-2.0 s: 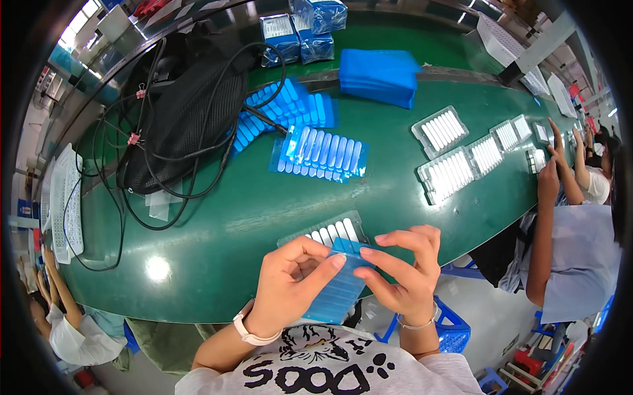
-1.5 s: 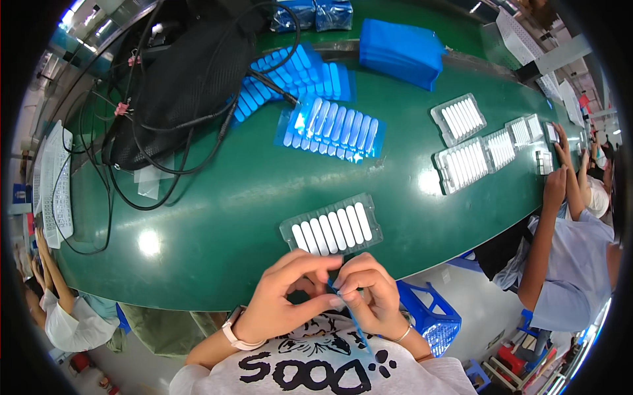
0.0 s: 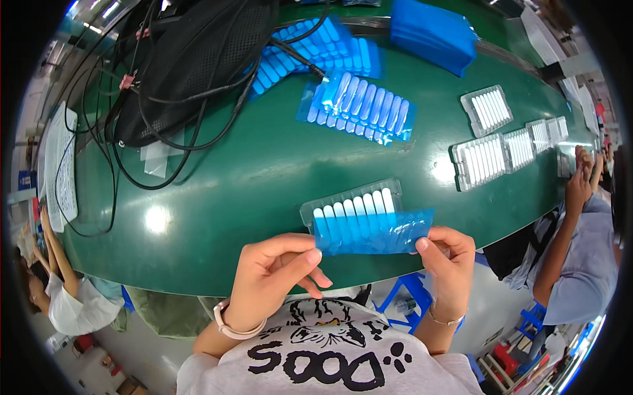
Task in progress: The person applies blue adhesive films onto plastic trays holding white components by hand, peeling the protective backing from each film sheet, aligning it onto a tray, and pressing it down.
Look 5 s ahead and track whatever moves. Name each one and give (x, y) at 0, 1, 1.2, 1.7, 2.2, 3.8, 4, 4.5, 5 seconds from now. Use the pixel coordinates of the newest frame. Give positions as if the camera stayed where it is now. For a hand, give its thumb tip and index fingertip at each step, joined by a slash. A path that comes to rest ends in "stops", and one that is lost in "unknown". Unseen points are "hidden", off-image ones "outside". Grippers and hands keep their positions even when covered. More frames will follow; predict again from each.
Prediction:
blue adhesive film sheet: (374, 233) (359, 221) (359, 221) (355, 222) (351, 223) stops
transparent backing sheet: (442, 252) (440, 238) (439, 239) (436, 237) (433, 241) (434, 237) (433, 236) (448, 238) (431, 218)
left hand: (312, 254)/(319, 245) (314, 245)/(287, 236) (318, 245)/(290, 234) (312, 247)/(287, 229) (310, 239)/(301, 232) (309, 243)/(302, 245) stops
right hand: (415, 246)/(418, 234) (407, 222)/(415, 216) (407, 222)/(415, 216) (404, 221)/(429, 216) (393, 234)/(410, 206) (403, 220)/(425, 223) (402, 219)/(425, 220) (415, 221)/(420, 209) (396, 228)/(396, 198)

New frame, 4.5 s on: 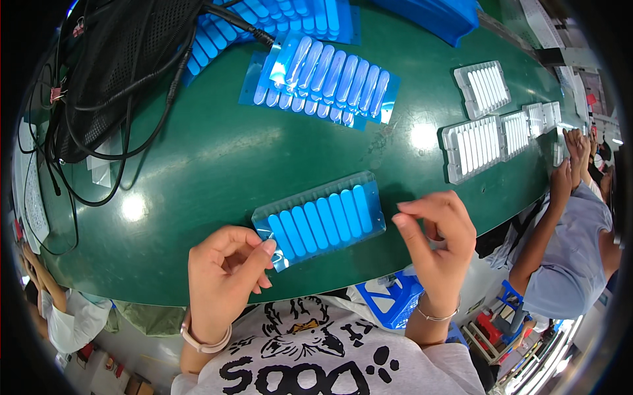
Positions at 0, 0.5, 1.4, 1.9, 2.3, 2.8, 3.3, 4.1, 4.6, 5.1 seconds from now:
blue adhesive film sheet: (320, 223) (318, 225) (321, 227) (321, 223) (324, 222) (323, 219) (321, 218) (322, 218) (329, 231) (353, 211)
transparent backing sheet: (435, 242) (417, 220) (378, 176) (400, 171) hidden hidden hidden (413, 233) (434, 241) (427, 258)
left hand: (269, 245)/(264, 247) (269, 246)/(261, 246) (275, 241)/(271, 246) (274, 240)/(267, 245) (279, 239)/(266, 244) (288, 234)/(257, 230) (281, 231)/(257, 234) (278, 232)/(266, 244) (272, 252)/(268, 254) (280, 243)/(271, 234)
right hand: (396, 219)/(403, 207) (373, 225)/(374, 192) (344, 267)/(315, 233) (359, 263)/(339, 213) (343, 268)/(328, 229) (356, 260)/(336, 226) (373, 247)/(363, 198) (382, 208)/(387, 206) (399, 219)/(407, 219) (404, 228)/(413, 226)

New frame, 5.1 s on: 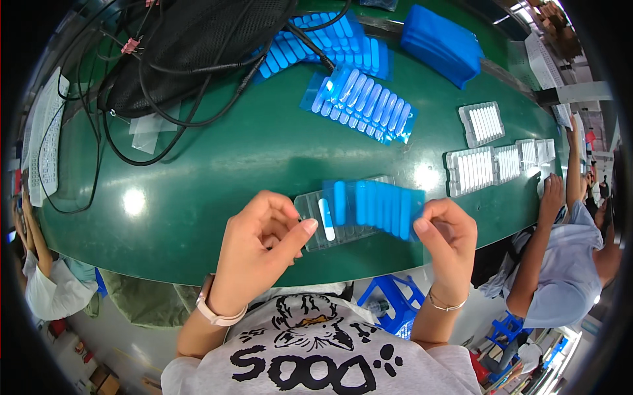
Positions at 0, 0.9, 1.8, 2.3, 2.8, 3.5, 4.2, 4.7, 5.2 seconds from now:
blue adhesive film sheet: (374, 206) (353, 219) (349, 217) (349, 217) (348, 215) (351, 212) (358, 97) (354, 82) (354, 82)
clear plastic tray: (346, 213) (346, 213) (346, 213) (346, 213) (346, 213) (346, 213) (346, 213) (364, 221) (504, 227)
transparent backing sheet: (431, 247) (420, 246) (420, 242) (420, 240) (420, 239) (421, 238) hidden hidden hidden
left hand: (311, 228)/(302, 222) (311, 223)/(298, 212) (311, 222)/(290, 204) (310, 226)/(318, 200) (320, 234)/(323, 203) (318, 220)/(307, 179) (290, 191)/(284, 167) (342, 259)/(347, 220) (465, 244)/(482, 206)
right hand: (413, 222)/(420, 221) (400, 215)/(406, 220) unknown

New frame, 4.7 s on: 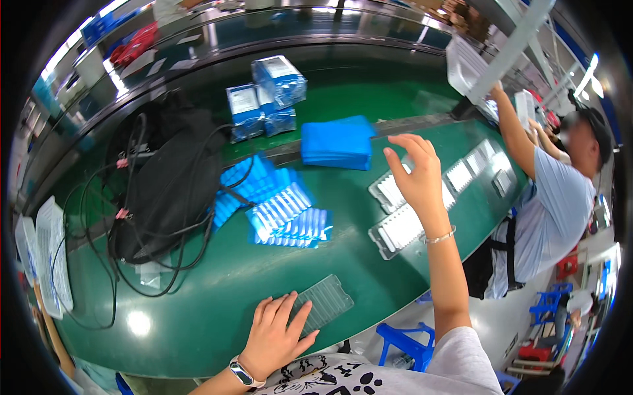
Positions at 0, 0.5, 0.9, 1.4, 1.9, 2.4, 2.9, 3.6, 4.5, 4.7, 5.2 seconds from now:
clear plastic tray: (318, 304) (438, 262) stops
clear plastic tray: (398, 230) (398, 230) (340, 275) (309, 292) stops
blue adhesive film sheet: hidden hidden hidden hidden (339, 143) (293, 235) (282, 319) (323, 334) (325, 300) (322, 297) (315, 296)
transparent backing sheet: hidden hidden (444, 251) (187, 360) hidden hidden hidden hidden hidden hidden hidden
left hand: (319, 333)/(311, 306) (424, 286)/(426, 251) (340, 330)/(337, 295) (172, 356)/(179, 346) (174, 379)/outside (131, 349)/(127, 339) (282, 307)/(292, 286) (294, 304)/(303, 288) (285, 315)/(287, 313) (289, 318)/(286, 320) (288, 322)/(257, 308)
right hand: (389, 153)/(393, 141) (457, 247)/(466, 231) (436, 259)/(445, 246) (274, 352)/(251, 310) (343, 157)/(342, 141) (333, 209)/(338, 194) (300, 296)/(303, 286) (313, 306)/(316, 296) (367, 306)/(365, 295) (361, 293)/(360, 288) (352, 288)/(355, 287)

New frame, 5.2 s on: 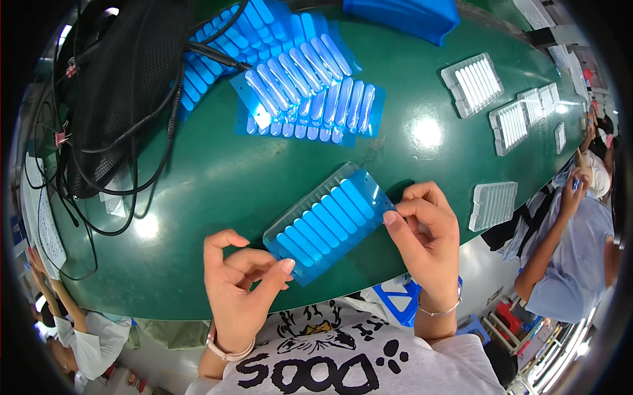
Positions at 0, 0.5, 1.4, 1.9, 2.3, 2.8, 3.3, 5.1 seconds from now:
clear plastic tray: (320, 217) (320, 217) (320, 217) (320, 217) (320, 217) (320, 217) (317, 222) (303, 215)
blue adhesive film sheet: (331, 225) (326, 226) (324, 228) (325, 226) (323, 228) (324, 226) (319, 226) (303, 215)
left hand: (288, 264)/(243, 241) (280, 267)/(235, 249) (281, 271)/(234, 251) (282, 272)/(236, 249) (280, 272)/(237, 249) (288, 265)/(260, 251) (287, 255)/(253, 237) (263, 232)/(235, 220)
right hand: (387, 218)/(392, 217) (380, 224)/(387, 222) (381, 223)/(388, 223) (392, 214)/(399, 204) (390, 216)/(388, 204) (382, 190)/(377, 182) (355, 246)/(313, 232) (345, 236)/(331, 196)

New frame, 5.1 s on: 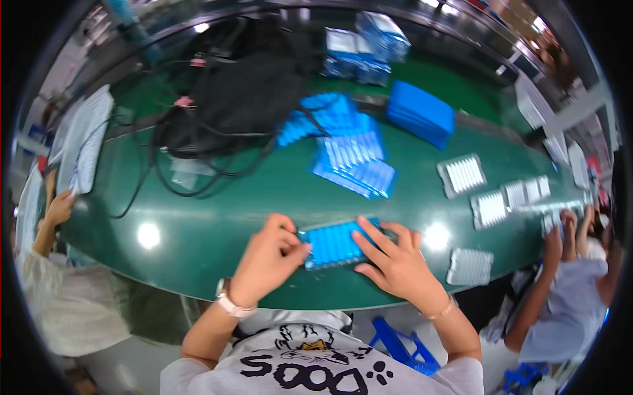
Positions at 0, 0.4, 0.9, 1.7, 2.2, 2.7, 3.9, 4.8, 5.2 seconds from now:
blue adhesive film sheet: (338, 244) (351, 249) (354, 251) (354, 235) (355, 251) (351, 249) (351, 249) (339, 256) (352, 177)
left hand: (306, 247)/(290, 231) (315, 253)/(299, 241) (317, 256)/(302, 240) (317, 240)/(314, 212) (320, 256)/(309, 234) (318, 256)/(306, 243) (317, 254)/(305, 232) (323, 254)/(306, 230) (380, 164)/(370, 138)
right hand: (361, 269)/(361, 236) (376, 267)/(381, 234) (392, 251)/(396, 251) (398, 228)/(401, 215) (394, 248)/(401, 235) (392, 248)/(400, 235) (356, 277)/(355, 252) (399, 245)/(407, 222) (424, 251)/(433, 231)

